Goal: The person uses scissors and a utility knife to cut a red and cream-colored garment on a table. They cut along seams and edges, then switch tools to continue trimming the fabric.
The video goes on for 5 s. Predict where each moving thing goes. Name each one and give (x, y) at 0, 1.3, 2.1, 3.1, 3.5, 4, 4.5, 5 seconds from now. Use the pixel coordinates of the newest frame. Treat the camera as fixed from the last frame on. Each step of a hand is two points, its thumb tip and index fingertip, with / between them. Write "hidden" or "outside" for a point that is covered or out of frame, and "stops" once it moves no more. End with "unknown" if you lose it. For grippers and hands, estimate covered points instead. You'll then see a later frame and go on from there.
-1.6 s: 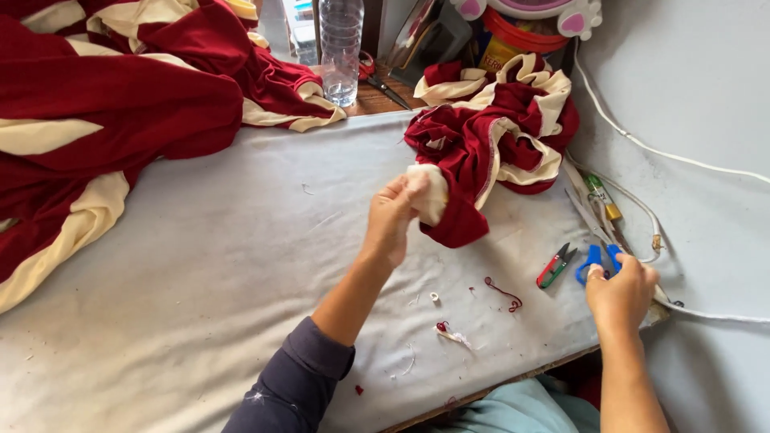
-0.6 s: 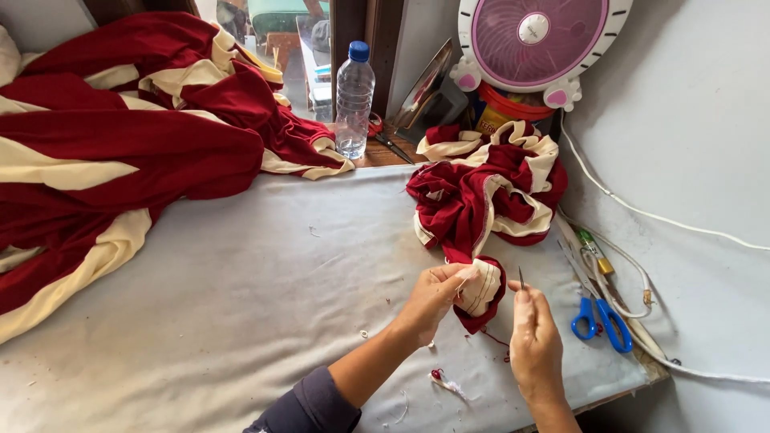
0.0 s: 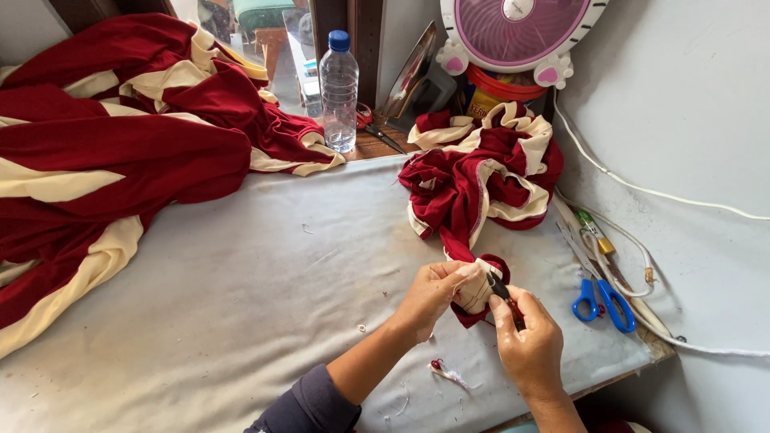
red and cream garment: (479, 186) (469, 187) (469, 187) (477, 184) (475, 185) (471, 189) (469, 195) (470, 208)
red and green thread snips: (504, 296) (509, 298) (507, 298) (523, 313) (483, 372) (537, 307) (514, 321) (512, 306)
left hand: (480, 266)/(459, 294) (470, 263)/(460, 288) (482, 270)/(457, 297) (468, 262)/(480, 264) (448, 242)/(458, 244) (486, 286)/(484, 292) (449, 264)/(462, 260) (334, 214)/(330, 177)
right hand: (497, 302)/(500, 295) (498, 301)/(514, 294) (497, 303)/(511, 298) (504, 310)/(487, 332) (460, 384)/(468, 409) (511, 311)/(509, 305) (492, 319)/(467, 318) (496, 306)/(483, 309)

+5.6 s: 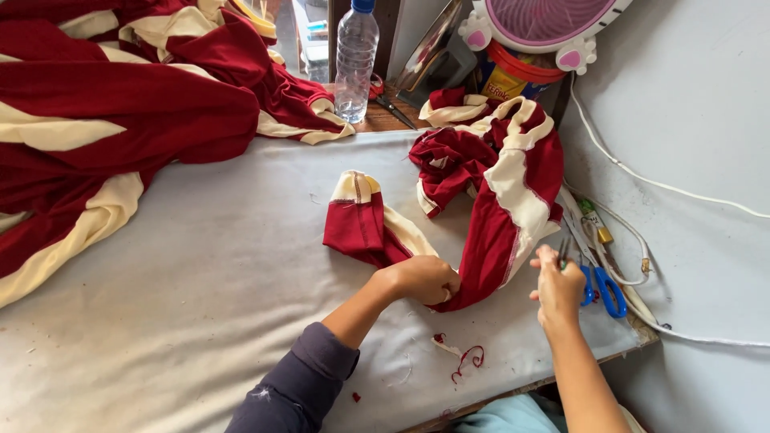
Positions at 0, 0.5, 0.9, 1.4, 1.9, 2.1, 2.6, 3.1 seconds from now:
red and cream garment: (493, 192) (494, 190) (490, 203) stops
red and green thread snips: (562, 255) (548, 248) (541, 278) (530, 293) (533, 288) (519, 292) (515, 295) hidden
left hand: (446, 298)/(448, 298) (439, 209)/(444, 196) (499, 299)/(502, 265) (493, 296)/(500, 263) (487, 293)/(496, 262) (490, 294)/(498, 266) (488, 282)/(500, 268) (490, 260)/(496, 255)
right hand: (542, 249)/(539, 256) (523, 243)/(525, 249) (514, 273)/(510, 279) (501, 282)/(502, 279) (501, 286)/(506, 276) (504, 288)/(505, 287) (491, 296)/(490, 307) (512, 291)/(497, 303)

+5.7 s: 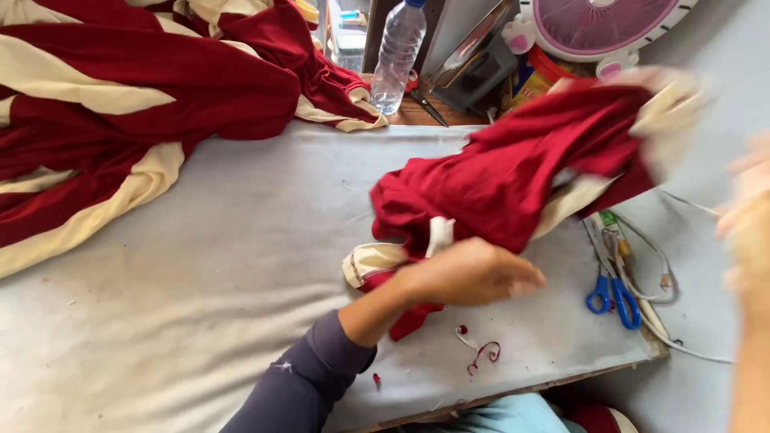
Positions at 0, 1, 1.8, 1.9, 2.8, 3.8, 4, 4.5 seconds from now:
red and cream garment: hidden (494, 202) (536, 252) (520, 250) (521, 228) (526, 214) (512, 208) (516, 202)
red and green thread snips: hidden hidden (701, 330) (655, 363) (569, 334) (611, 327) (597, 324) (577, 321)
left hand: (517, 287)/(537, 276) (398, 200)/(388, 200) (441, 236)/(460, 227) (405, 215)/(429, 193) (397, 220)/(400, 208) (396, 158)/(401, 117) (510, 304)/(506, 305) (509, 264)/(522, 266)

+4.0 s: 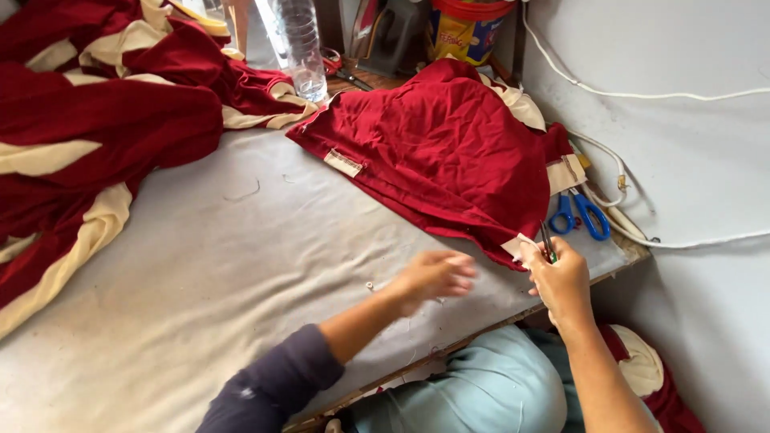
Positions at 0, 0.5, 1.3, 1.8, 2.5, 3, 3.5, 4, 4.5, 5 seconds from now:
red and cream garment: (439, 156) (440, 149) (432, 143) (429, 143) (418, 139) (429, 146) (424, 144) (435, 149) (432, 155) (439, 154)
red and green thread snips: (547, 245) (533, 248) (535, 224) (506, 243) (487, 255) (513, 249) (463, 202) (474, 219) (521, 212) (532, 216)
left hand: (461, 250)/(466, 253) (449, 211)/(464, 210) (440, 200)/(466, 210) (453, 210)/(444, 230) (451, 205)/(456, 222) (427, 203)/(433, 207) (462, 232)/(454, 238) (409, 207)/(407, 205) (464, 241)/(428, 270) (403, 219)/(392, 224)
right hand: (524, 250)/(531, 258) (516, 250)/(518, 253) (514, 223)/(517, 229) (481, 229)/(486, 228) (465, 248)/(479, 230) (507, 250)/(511, 235) (446, 210)/(446, 204) (457, 221)/(457, 223) (496, 212)/(507, 213) (514, 224)/(519, 225)

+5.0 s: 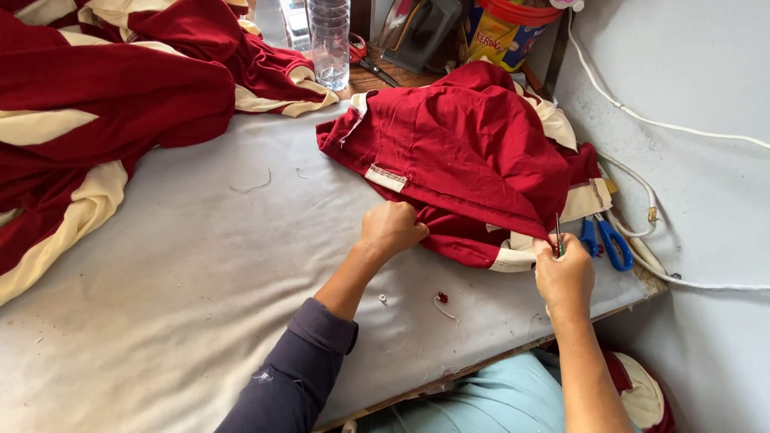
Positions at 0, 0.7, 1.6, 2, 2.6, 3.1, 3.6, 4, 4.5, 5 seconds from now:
red and green thread snips: (558, 238) (558, 243) (524, 259) (521, 265) (527, 263) (528, 252) (510, 258) (514, 263) (519, 269) (511, 256)
left hand: (421, 226)/(408, 230) (488, 235)/(488, 227) (495, 235)/(494, 247) (491, 229)/(483, 246) (482, 214)/(486, 227) (466, 201)/(477, 212) (481, 210)/(485, 224) (494, 223)/(502, 239) (471, 203)/(483, 210) (474, 206)/(468, 223)
right hand: (539, 245)/(543, 245) (536, 229)/(535, 243) (505, 248)/(508, 249) (492, 254)/(503, 255) (505, 249)/(508, 247) (513, 252)/(517, 247) (495, 256)/(508, 246) (494, 256)/(509, 236) (493, 262)/(495, 255) (495, 256)/(514, 246)

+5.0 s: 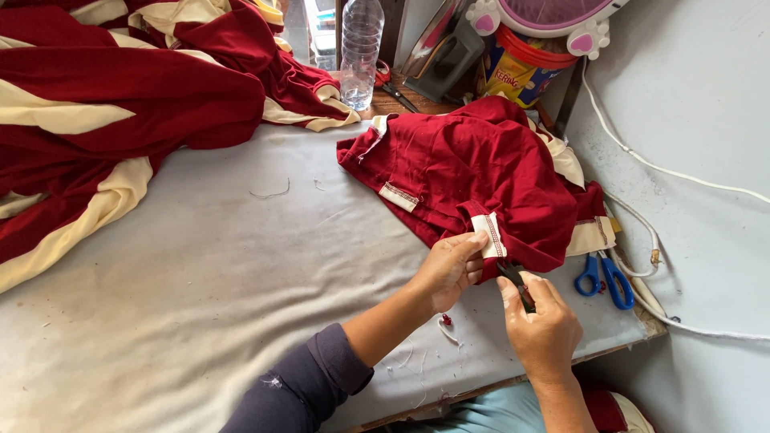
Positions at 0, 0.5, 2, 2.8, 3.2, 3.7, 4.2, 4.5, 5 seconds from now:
red and cream garment: (476, 183) (475, 182) (479, 185) (486, 193) (509, 205) (510, 205) (512, 198) stops
red and green thread snips: (517, 285) (516, 286) (570, 311) (581, 299) (580, 301) (593, 303) (565, 306) (559, 306) (536, 312)
left hand: (485, 234)/(478, 249) (487, 235)/(479, 250) (415, 195)/(419, 192) (413, 174)/(422, 169) (524, 285)/(524, 297) (522, 294)/(515, 301) (494, 246)/(493, 263) (502, 245)/(501, 232) (512, 255)/(513, 264)
right hand: (502, 284)/(520, 276) (501, 283)/(520, 275) (559, 291)/(564, 286) (561, 278)/(545, 273) (550, 281)/(547, 297) (571, 281)/(562, 295) (544, 289)/(542, 285) (538, 293)/(537, 280) (511, 299)/(519, 281)

